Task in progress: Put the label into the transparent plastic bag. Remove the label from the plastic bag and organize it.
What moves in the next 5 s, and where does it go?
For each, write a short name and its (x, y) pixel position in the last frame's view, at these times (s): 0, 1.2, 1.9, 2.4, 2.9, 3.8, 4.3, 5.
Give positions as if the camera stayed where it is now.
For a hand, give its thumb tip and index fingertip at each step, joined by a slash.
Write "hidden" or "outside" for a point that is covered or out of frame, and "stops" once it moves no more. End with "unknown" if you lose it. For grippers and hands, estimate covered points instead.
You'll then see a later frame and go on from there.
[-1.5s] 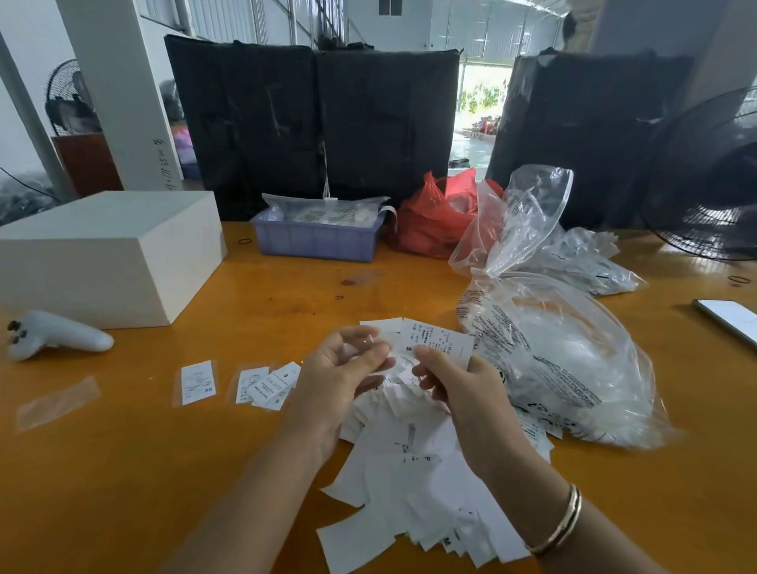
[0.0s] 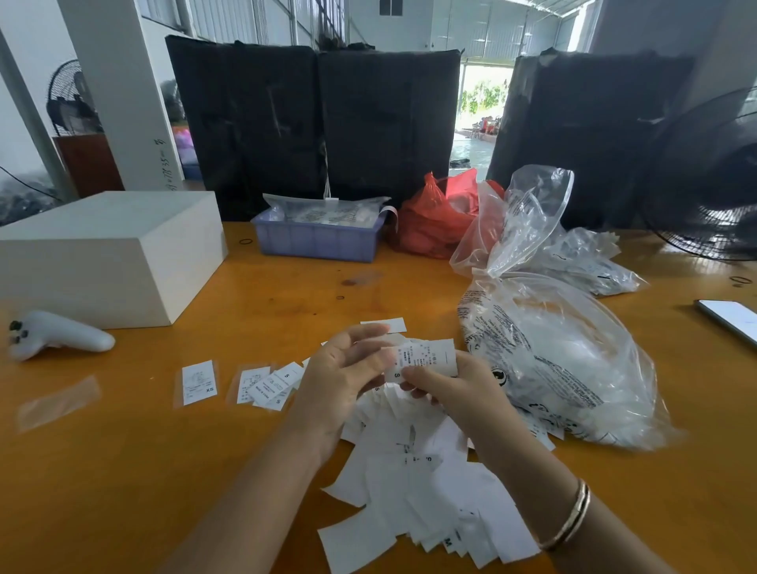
white printed label: (423, 359) (394, 356) (328, 368) (281, 377) stops
small clear plastic bag: (390, 356) (390, 355) (325, 369) (279, 378) stops
left hand: (393, 348)/(392, 329) (382, 332)/(381, 332) (259, 376)/(247, 348) (381, 364)/(387, 360) (406, 384)/(396, 385) (353, 343)/(356, 334) (358, 351)/(367, 339) (354, 355)/(382, 351)
right hand: (402, 369)/(400, 376) (418, 353)/(414, 343) (562, 333)/(554, 320) (551, 355)/(541, 363) (534, 359)/(530, 365) (553, 330)/(549, 338) (558, 341)/(544, 342) (548, 301)/(546, 279)

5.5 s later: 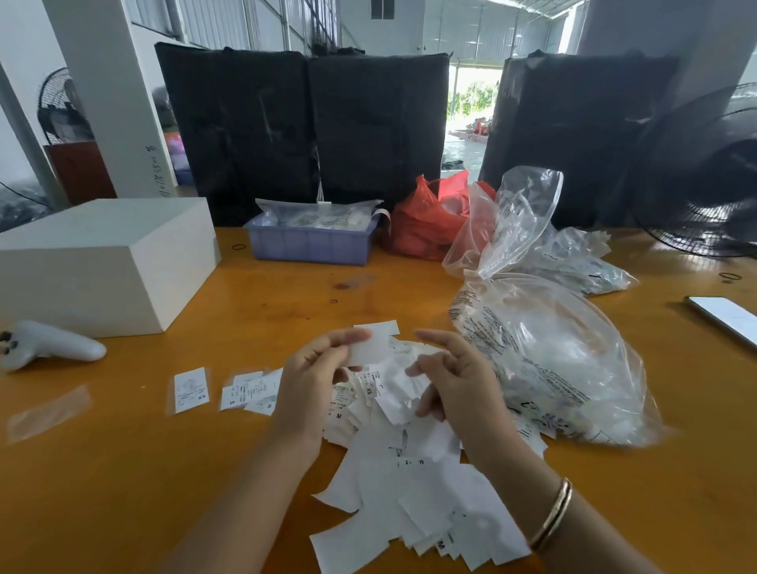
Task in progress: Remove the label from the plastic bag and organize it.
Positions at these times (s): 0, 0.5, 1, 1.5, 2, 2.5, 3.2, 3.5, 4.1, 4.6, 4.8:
white printed label: (368, 349) (397, 364) (401, 367) (399, 357) (428, 338) (426, 355) (423, 352) (423, 348) (419, 353) (429, 350) (418, 356)
small clear plastic bag: (408, 367) (395, 377) (388, 381) (385, 376) (387, 359) stops
left hand: (343, 346)/(370, 332) (384, 358)/(400, 336) (387, 361)/(406, 351) (378, 366)/(389, 351) (376, 351)/(378, 358) (377, 355)/(385, 351) (382, 357)/(382, 354) (385, 360)/(383, 357) (392, 365)/(387, 353) (389, 361)/(386, 346) (388, 362)/(388, 346)
right hand: (422, 355)/(409, 336) (415, 345)/(397, 365) (408, 361)/(399, 365) (411, 353)/(399, 359) (426, 345)/(425, 345) (447, 345)/(435, 349) (416, 359)/(422, 328) (417, 355)/(425, 347) (418, 350)/(432, 348) (425, 344)/(438, 342) (414, 351)/(429, 349)

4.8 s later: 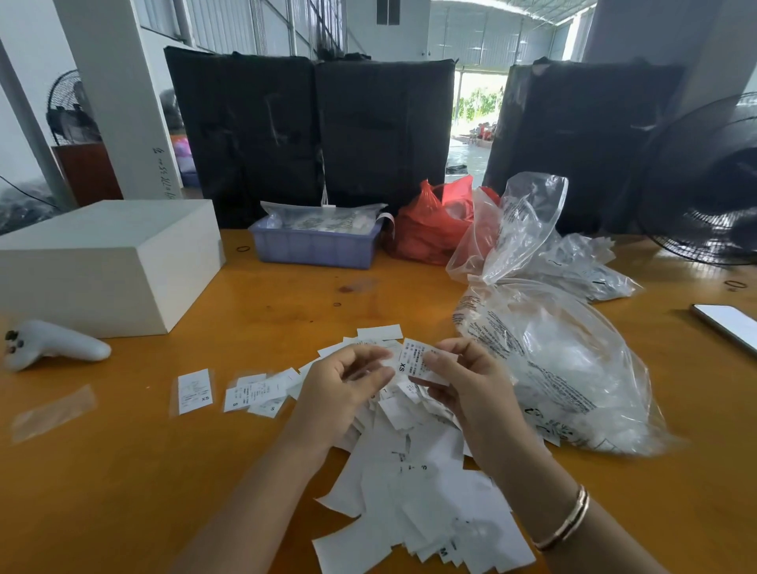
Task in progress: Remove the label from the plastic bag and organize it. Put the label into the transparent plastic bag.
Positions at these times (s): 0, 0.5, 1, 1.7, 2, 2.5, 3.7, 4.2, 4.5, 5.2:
white printed label: (423, 361) (414, 376) (431, 354) (405, 377) (402, 367) (384, 370) (245, 406) stops
small clear plastic bag: (389, 366) (391, 372) (392, 368) (395, 375) (399, 367) (384, 370) (242, 407) stops
white printed label: hidden hidden hidden hidden hidden hidden (405, 413) (418, 381) (411, 382) (404, 379)
left hand: (392, 367)/(392, 351) (391, 363)/(393, 353) (396, 370)/(392, 360) (392, 364)/(396, 361) (389, 358)/(388, 355) (400, 363)/(397, 359) (336, 356)/(338, 340) (406, 382)/(408, 376) (399, 378)/(391, 386) (397, 383)/(399, 383)
right hand: (419, 356)/(434, 354) (408, 364)/(419, 367) (434, 352)/(445, 350) (409, 372)/(410, 368) (419, 363)/(421, 353) (401, 376)/(410, 360) (380, 403)/(383, 390) (426, 354)/(420, 369) (427, 358)/(420, 364) (540, 360)/(533, 364)

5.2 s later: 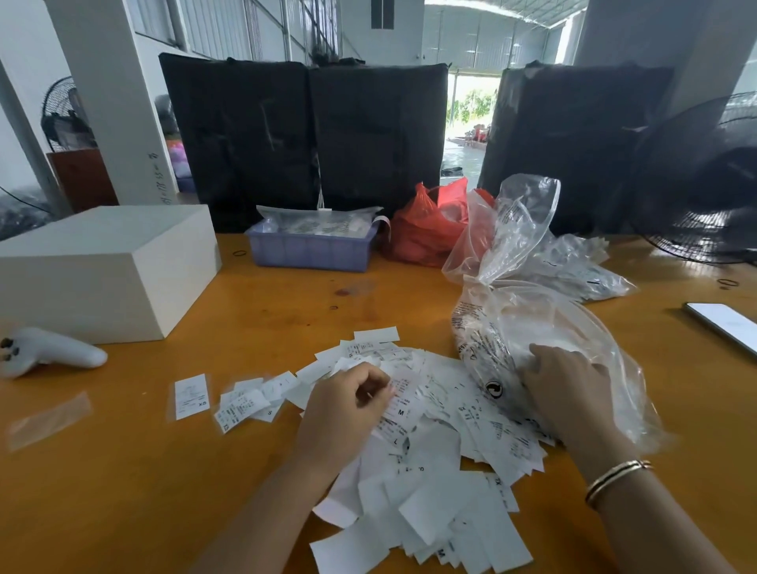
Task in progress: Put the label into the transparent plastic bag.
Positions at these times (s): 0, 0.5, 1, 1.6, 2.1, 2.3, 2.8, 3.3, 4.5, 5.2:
white printed label: (400, 381) (387, 369) (380, 358) (387, 368) (415, 346) (432, 337) (392, 363) (416, 348) (443, 341) (425, 339)
small clear plastic bag: hidden (460, 323) (372, 394) (380, 388) (385, 369) (387, 361) (378, 363) (398, 346) (391, 361) (394, 365)
left hand: (393, 385)/(395, 385) (388, 370)/(385, 345) (350, 333)/(399, 373) (382, 352)/(388, 357) (375, 348)/(384, 353) (368, 347)/(377, 346) (389, 363)/(380, 346) (399, 354)/(385, 349) (385, 368)/(387, 353) (407, 385)/(403, 369)
right hand: (535, 360)/(529, 364) (484, 323)/(477, 324) (396, 378)/(396, 355) (391, 370)/(381, 393) (414, 364)/(417, 369) (429, 353)/(432, 357) (399, 371)/(404, 366) (414, 356)/(415, 356) (428, 355)/(439, 347) (424, 349)/(418, 358)

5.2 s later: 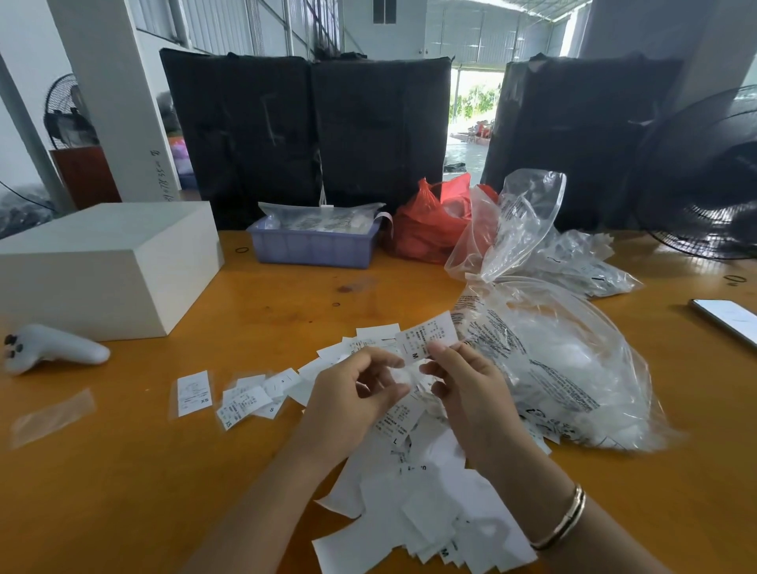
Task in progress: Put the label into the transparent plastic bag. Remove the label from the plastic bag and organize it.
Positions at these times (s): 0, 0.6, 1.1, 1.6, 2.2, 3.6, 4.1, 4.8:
white printed label: (428, 336) (442, 331) (426, 349) (410, 357) (393, 367) hidden hidden (248, 396)
small clear plastic bag: (396, 362) (399, 362) (393, 361) (394, 368) (392, 369) hidden hidden (248, 394)
left hand: (410, 382)/(405, 366) (408, 382)/(404, 359) (401, 372)/(397, 355) (397, 369)/(395, 363) (388, 359)/(386, 352) (325, 372)/(338, 343) (321, 368)/(337, 345) (391, 369)/(403, 350)
right hand: (427, 346)/(421, 355) (434, 342)/(432, 342) (421, 356)/(418, 354) (417, 356)/(417, 351) (407, 363)/(403, 359) (447, 351)/(431, 347) (515, 354)/(503, 336) (542, 365)/(521, 343)

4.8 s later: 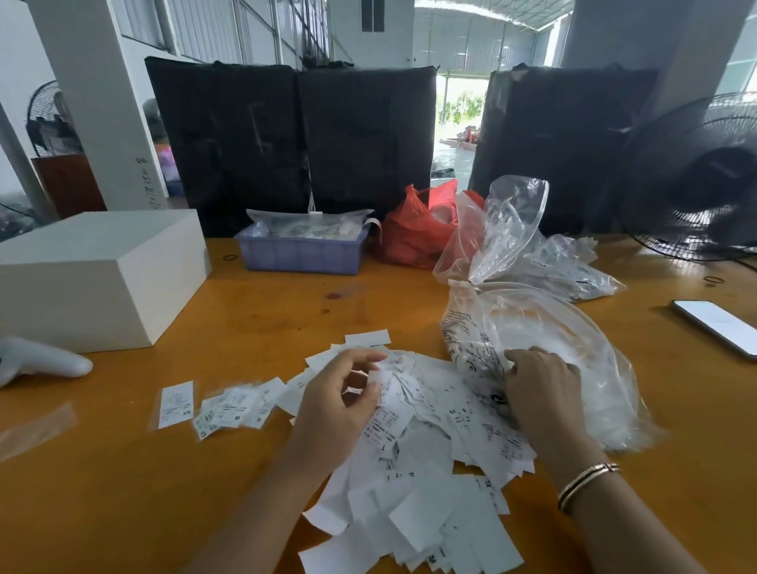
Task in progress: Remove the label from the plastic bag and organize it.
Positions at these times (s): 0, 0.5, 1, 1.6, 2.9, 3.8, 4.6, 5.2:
white printed label: (382, 387) (372, 361) (387, 371) (388, 370) (389, 376) (418, 348) (399, 371) (395, 371)
small clear plastic bag: hidden (440, 329) (387, 390) (387, 388) (378, 364) (364, 355) (388, 370) (391, 368)
left hand: (378, 376)/(390, 356) (348, 365)/(375, 352) (376, 366)/(384, 365) (380, 366)/(386, 376) (381, 370)/(389, 365) (362, 361)/(365, 344) (388, 358)/(379, 346) (379, 369)/(376, 367)
right hand: (528, 368)/(507, 347) (460, 332)/(455, 311) (395, 374)/(390, 349) (390, 371)/(389, 383) (385, 372)/(386, 383) (425, 356)/(434, 324) (408, 352)/(400, 373) (414, 350)/(400, 358)

